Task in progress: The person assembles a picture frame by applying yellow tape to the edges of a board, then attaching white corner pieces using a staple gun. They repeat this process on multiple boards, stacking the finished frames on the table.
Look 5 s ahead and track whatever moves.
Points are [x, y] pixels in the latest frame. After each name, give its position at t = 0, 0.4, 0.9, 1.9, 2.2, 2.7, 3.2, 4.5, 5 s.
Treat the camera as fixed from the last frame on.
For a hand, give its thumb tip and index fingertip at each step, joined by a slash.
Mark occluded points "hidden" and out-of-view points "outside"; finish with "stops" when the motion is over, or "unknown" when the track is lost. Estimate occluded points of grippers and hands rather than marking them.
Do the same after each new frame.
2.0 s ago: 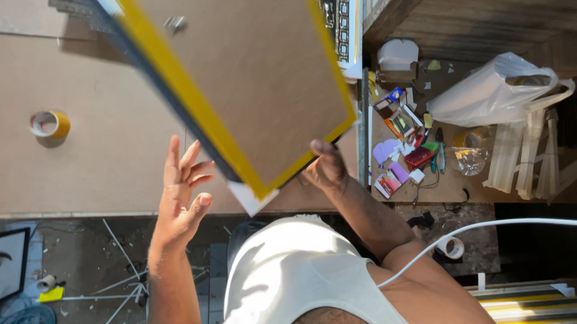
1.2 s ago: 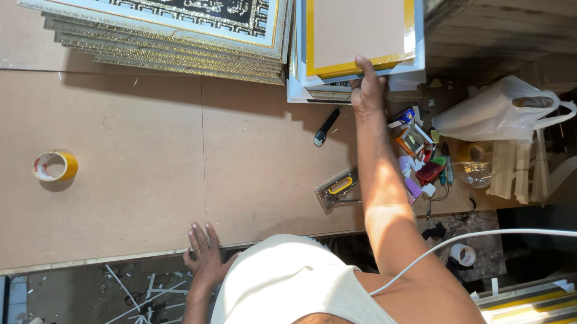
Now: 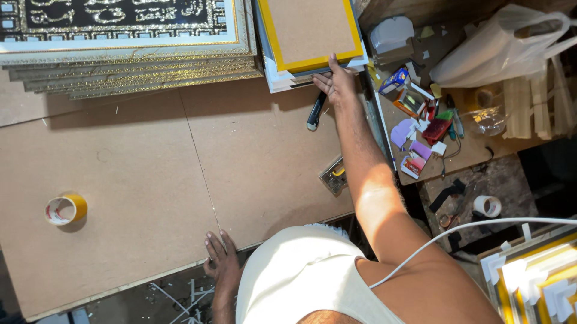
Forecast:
picture frame with fully yellow-taped back: [311, 27] [308, 31] [305, 32] [316, 1] stops
calligraphy picture frame with gray-edged back: [122, 16] [122, 16] [122, 16] [122, 16] [122, 16] [160, 64] [183, 121] [197, 215] [203, 216]
roll of yellow tape: [66, 210] [66, 210] [66, 210] [66, 210] [66, 210] [66, 210] [66, 210] outside [272, 265]
left hand: [256, 256]/[220, 232] [255, 256]/[221, 230] [256, 251]/[224, 226] [250, 265]/[217, 238] [251, 270]/[218, 242] [251, 270]/[216, 243] [119, 230]/[85, 230] outside [300, 298]/[285, 298]
right hand: [331, 46]/[323, 54] [334, 49]/[323, 67] [336, 49]/[330, 55] [314, 75]/[321, 80] [251, 38]/[254, 44] [228, 98]/[238, 106] [267, 143]/[266, 135] [284, 226]/[264, 229] [312, 287]/[285, 270]

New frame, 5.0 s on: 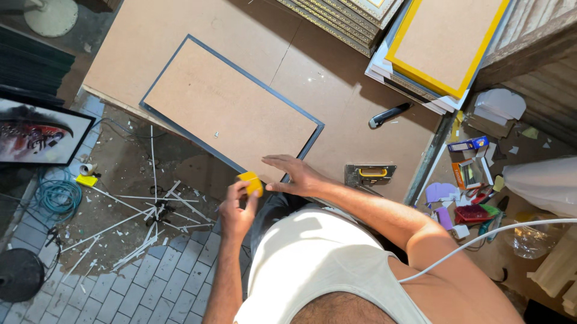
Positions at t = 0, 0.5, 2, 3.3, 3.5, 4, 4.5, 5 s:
roll of yellow tape: [249, 185] [273, 181] [299, 169] [306, 165] [309, 159] [305, 160] [306, 166] [305, 170]
left hand: [256, 194]/[246, 184] [286, 191]/[274, 175] [319, 177]/[311, 154] [315, 174]/[304, 149] [318, 170]/[301, 147] [319, 174]/[310, 151] [317, 182]/[306, 152] [317, 187]/[310, 156]
right hand: [271, 190]/[265, 161] [287, 185]/[282, 176] [317, 170]/[319, 159] [310, 166]/[311, 153] [318, 163]/[318, 133] [322, 161]/[322, 152] [323, 166]/[321, 151] [321, 167]/[318, 156]

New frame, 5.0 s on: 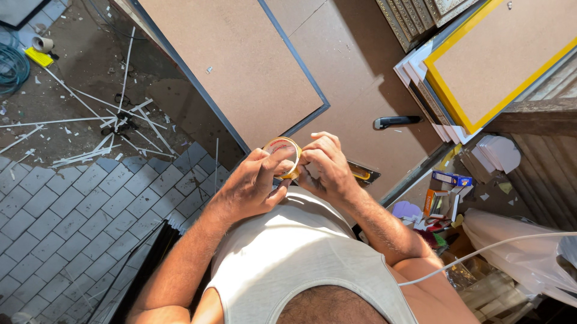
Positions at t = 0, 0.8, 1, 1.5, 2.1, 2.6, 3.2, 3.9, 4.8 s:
roll of yellow tape: [282, 158] [277, 161] [278, 163] [237, 168] [236, 163] [237, 163] [239, 162] [227, 167] [214, 171]
black utility knife: [397, 121] [397, 121] [397, 121] [397, 121] [397, 121] [397, 121] [397, 121] [343, 123] [263, 174]
left hand: [287, 188]/[293, 156] [282, 155]/[285, 154] [285, 159]/[286, 155] [250, 165]/[249, 157] [248, 152]/[245, 154] [248, 151]/[245, 152] [251, 150]/[247, 152] [241, 156]/[236, 157] [218, 158]/[219, 157]
right hand: [300, 169]/[302, 159] [294, 162]/[297, 140] [291, 156]/[295, 153] [319, 108]/[322, 107] [315, 102]/[319, 100] [313, 101]/[318, 101] [280, 149]/[279, 118] [327, 138]/[339, 121] [248, 192]/[237, 174]

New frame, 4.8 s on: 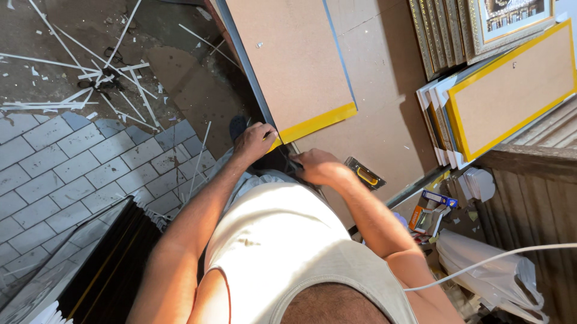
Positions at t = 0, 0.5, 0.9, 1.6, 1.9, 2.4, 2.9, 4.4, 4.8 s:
roll of yellow tape: [269, 141] [266, 116] [291, 100] [300, 114] [306, 116] [305, 117] [297, 107] outside outside
black utility knife: [290, 160] [300, 82] [306, 92] stops
left hand: [279, 130]/[276, 129] [287, 117]/[278, 99] [311, 129]/[309, 101] [308, 138]/[316, 118] [316, 141]/[321, 120] [312, 141]/[324, 120] [302, 137]/[312, 111] outside outside
right hand: [297, 169]/[287, 150] [300, 112]/[295, 94] [328, 121]/[317, 106] [380, 107]/[371, 95] [327, 140]/[320, 128] [403, 95]/[412, 87] [301, 138]/[314, 150] outside [235, 42]/[237, 46]

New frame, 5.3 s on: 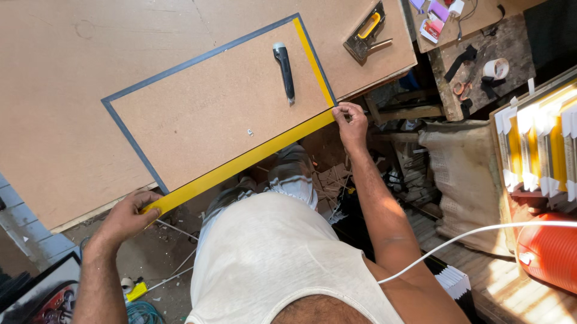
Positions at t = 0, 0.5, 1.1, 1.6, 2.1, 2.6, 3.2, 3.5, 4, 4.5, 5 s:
roll of yellow tape: [144, 212] [154, 207] [154, 201] [152, 205] [151, 205] [144, 204] [139, 207] [143, 206] [137, 213] [119, 208] [135, 175]
black utility knife: [285, 72] [285, 72] [285, 72] [285, 72] [285, 72] [285, 72] [192, 147] [185, 185] [187, 187] [191, 94] [191, 94]
left hand: [163, 210]/[167, 202] [170, 193]/[167, 193] [170, 187]/[164, 190] [169, 188]/[163, 188] [170, 186]/[164, 187] [169, 186]/[162, 186] [157, 191]/[152, 188] [151, 192]/[150, 188] [145, 197]/[144, 192] [140, 201]/[118, 189] [176, 189]/[154, 171]
right hand: [334, 109]/[335, 110] [332, 103]/[335, 102] [329, 100]/[333, 101] [279, 124]/[280, 116] [215, 203]/[196, 171] [319, 92]/[325, 65] [183, 163]/[180, 152] [167, 210]/[151, 189] [177, 207]/[164, 191] [183, 183]/[164, 176] [242, 144]/[223, 146]

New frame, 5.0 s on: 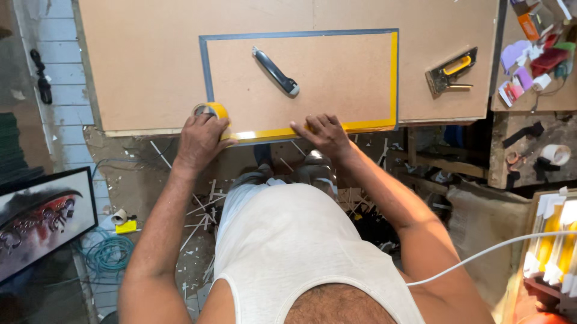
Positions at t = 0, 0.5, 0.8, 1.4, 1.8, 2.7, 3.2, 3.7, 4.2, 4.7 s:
roll of yellow tape: [211, 115] [225, 120] [222, 123] [211, 128] [220, 130] [312, 132] [256, 107] [203, 145] stops
left hand: [238, 142]/[228, 118] [240, 140]/[238, 126] [237, 141]/[235, 126] [227, 143]/[220, 118] [239, 144]/[227, 114] [323, 123]/[310, 116] [269, 101]/[236, 83] [212, 126]/[204, 130] [196, 119]/[203, 124] [197, 118]/[203, 122]
right hand: [306, 127]/[291, 122] [400, 122]/[388, 108] [302, 132]/[287, 123] [330, 127]/[312, 118] [437, 111]/[434, 97] [324, 118]/[321, 112] [264, 86]/[267, 80] [180, 18]/[185, 16] [174, 19]/[182, 16] [172, 20]/[179, 16]

